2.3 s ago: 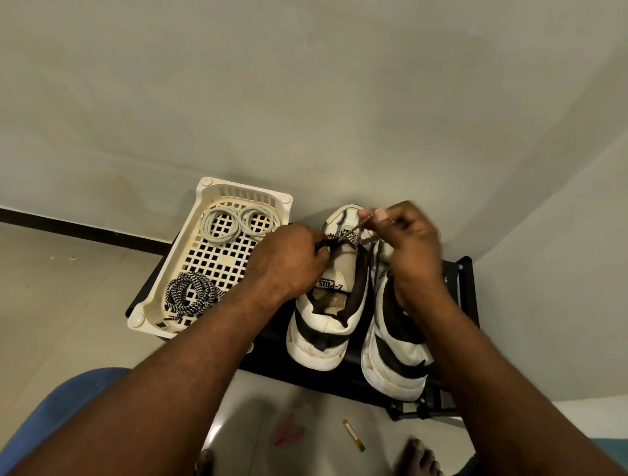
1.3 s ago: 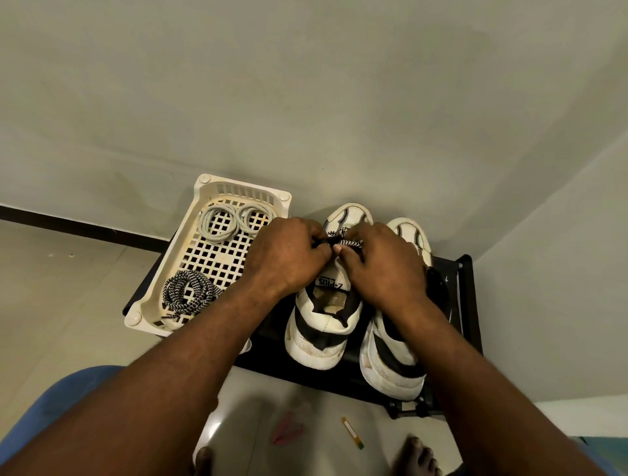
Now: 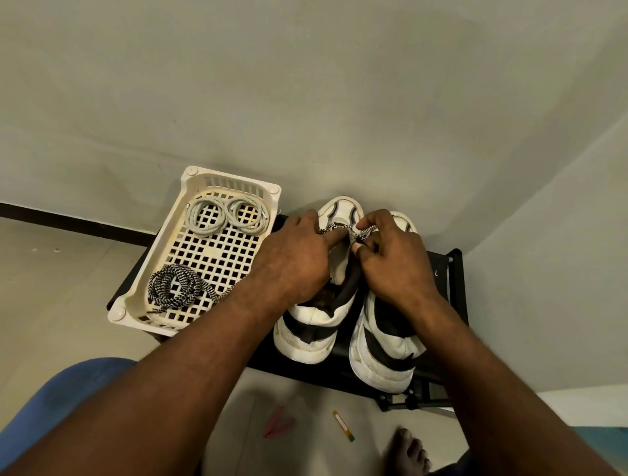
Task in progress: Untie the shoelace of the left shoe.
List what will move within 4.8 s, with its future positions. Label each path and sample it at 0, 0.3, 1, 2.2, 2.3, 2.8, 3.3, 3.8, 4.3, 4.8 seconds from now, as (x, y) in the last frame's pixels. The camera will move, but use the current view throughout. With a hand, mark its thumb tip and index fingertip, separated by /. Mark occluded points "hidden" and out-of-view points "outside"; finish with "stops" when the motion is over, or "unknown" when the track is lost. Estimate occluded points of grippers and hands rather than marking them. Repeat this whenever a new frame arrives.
black-and-white patterned shoelace: (357, 234) (353, 232) (348, 232) (292, 246) (297, 241) (339, 231) (337, 232) (339, 231) (332, 232) (331, 229)
left hand: (329, 249)/(347, 218) (323, 258)/(337, 225) (343, 233)/(324, 246) (312, 194)/(308, 210) (300, 193)/(287, 203) (321, 223)/(314, 236) (335, 248)/(317, 248) (325, 235)/(313, 234) (324, 238)/(326, 228) (319, 238)/(332, 227)
right hand: (359, 244)/(358, 225) (356, 242)/(353, 225) (358, 238)/(365, 225) (354, 236)/(360, 226) (353, 235)/(359, 227) (357, 238)/(360, 228) (352, 241)/(355, 218) (342, 238)/(350, 237) (332, 243)/(338, 221) (334, 242)/(332, 242)

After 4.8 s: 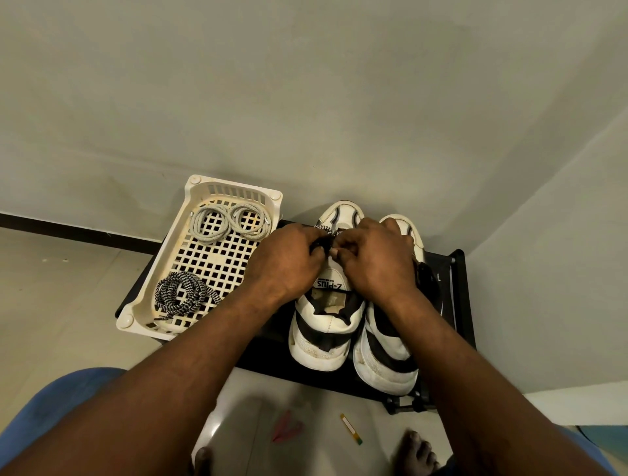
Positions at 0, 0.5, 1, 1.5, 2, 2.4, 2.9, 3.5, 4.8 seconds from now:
black-and-white patterned shoelace: (332, 233) (340, 241) (356, 236) (383, 225) (354, 231) (347, 234) (344, 238) (348, 240) (351, 241)
left hand: (320, 242)/(333, 231) (323, 243)/(324, 237) (323, 242)/(323, 238) (323, 241)/(322, 237) (322, 240)/(321, 238) (320, 242)/(321, 238) (321, 245)/(330, 230) (316, 249)/(333, 233) (341, 252)/(345, 245)
right hand: (335, 246)/(333, 246) (339, 247)/(342, 229) (373, 212)/(380, 206) (389, 193)/(394, 207) (360, 218)/(357, 227) (360, 226)/(363, 229) (343, 239)/(342, 235) (340, 241)/(342, 229) (357, 245)/(365, 221)

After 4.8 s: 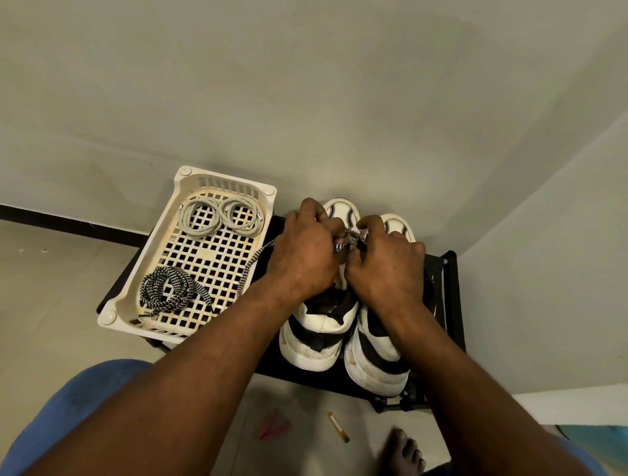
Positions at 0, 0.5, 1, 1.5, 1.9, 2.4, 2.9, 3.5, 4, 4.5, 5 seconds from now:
black-and-white patterned shoelace: (347, 239) (355, 232) (328, 243) (328, 247) (323, 259) (302, 279) (315, 268) (320, 251) (307, 274) (311, 268) (299, 248)
left hand: (336, 251)/(341, 243) (355, 233)/(338, 252) (336, 215)/(326, 240) (340, 206)/(340, 225) (318, 220)/(299, 233) (319, 237)/(330, 247) (314, 246)/(307, 262) (313, 245)/(298, 235) (332, 252)/(315, 261) (301, 244)/(292, 248) (301, 276)/(284, 270)
right hand: (353, 244)/(362, 220) (357, 243)/(369, 220) (358, 241)/(369, 222) (361, 240)/(370, 224) (359, 241)/(370, 223) (358, 240)/(366, 223) (353, 235)/(352, 225) (342, 238)/(337, 222) (340, 237)/(343, 226) (343, 237)/(342, 217) (316, 255)/(311, 247)

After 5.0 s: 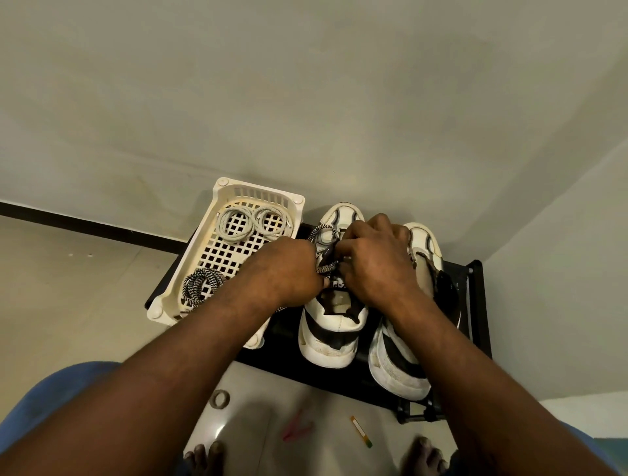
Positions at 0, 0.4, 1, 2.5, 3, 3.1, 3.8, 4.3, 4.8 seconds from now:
black-and-white patterned shoelace: (325, 250) (329, 243) (348, 254) (379, 252) (372, 226) (380, 233) (410, 234) (411, 231) (417, 237)
left hand: (327, 276)/(310, 271) (319, 244)/(337, 239) (352, 259)/(351, 288) (359, 225)/(357, 213) (353, 225)/(364, 229) (359, 234)/(368, 239) (370, 242)/(381, 273) (371, 230)/(374, 230) (375, 233)/(371, 234)
right hand: (341, 258)/(336, 250) (331, 253)/(337, 251) (345, 262)/(335, 247) (372, 214)/(359, 249) (371, 235)/(344, 241) (376, 221)/(345, 232) (438, 183)/(410, 176) (452, 184)/(423, 182) (450, 184)/(420, 182)

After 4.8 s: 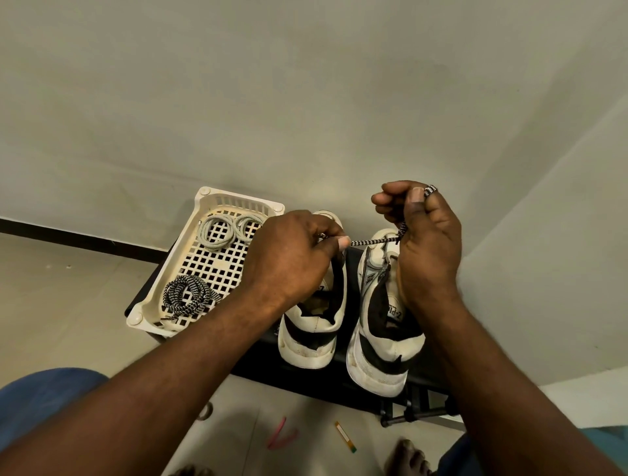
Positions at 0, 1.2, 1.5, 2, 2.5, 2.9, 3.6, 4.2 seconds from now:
black-and-white patterned shoelace: (385, 239) (339, 226) (334, 233) (343, 225) (374, 222) (351, 224) (342, 230) (378, 212)
left hand: (347, 237)/(344, 238) (324, 221)/(330, 222) (315, 222)/(324, 232) (335, 222)/(334, 214) (338, 237)/(339, 238) (321, 240)/(334, 250) (330, 211)/(328, 228) (327, 223)/(332, 238)
right hand: (413, 191)/(387, 189) (352, 214)/(344, 262) (345, 240)/(335, 263) (355, 230)/(331, 228) (381, 213)/(347, 177) (353, 242)/(342, 241) (354, 224)/(343, 268) (398, 209)/(351, 206)

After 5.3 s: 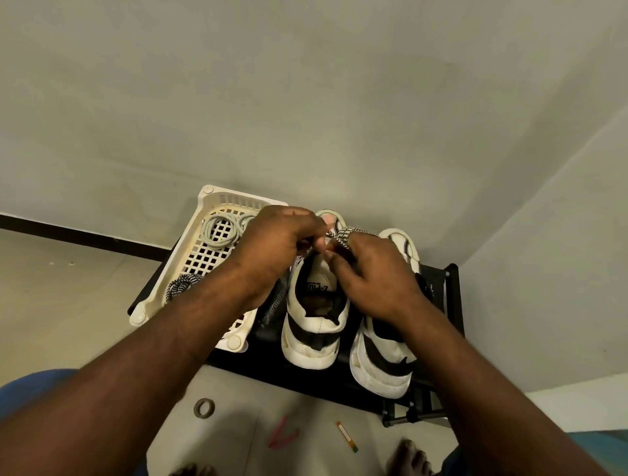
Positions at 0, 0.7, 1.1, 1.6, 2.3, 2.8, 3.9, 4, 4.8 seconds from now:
black-and-white patterned shoelace: (344, 237) (360, 245) (395, 228) (399, 213) (328, 248) (394, 215) (366, 229) (362, 228) (341, 217)
left hand: (329, 220)/(324, 246) (334, 232)/(336, 242) (335, 232)/(353, 219) (351, 242)/(357, 247) (314, 192)/(338, 208) (354, 248)/(353, 268) (356, 250)/(350, 233) (357, 250)/(349, 230) (327, 227)/(324, 224)
right hand: (329, 254)/(339, 259) (409, 197)/(339, 272) (457, 188)/(367, 209) (482, 179)/(375, 167) (312, 271)/(303, 279) (447, 186)/(369, 175) (425, 203)/(345, 199) (423, 203)/(342, 199) (366, 209)/(327, 206)

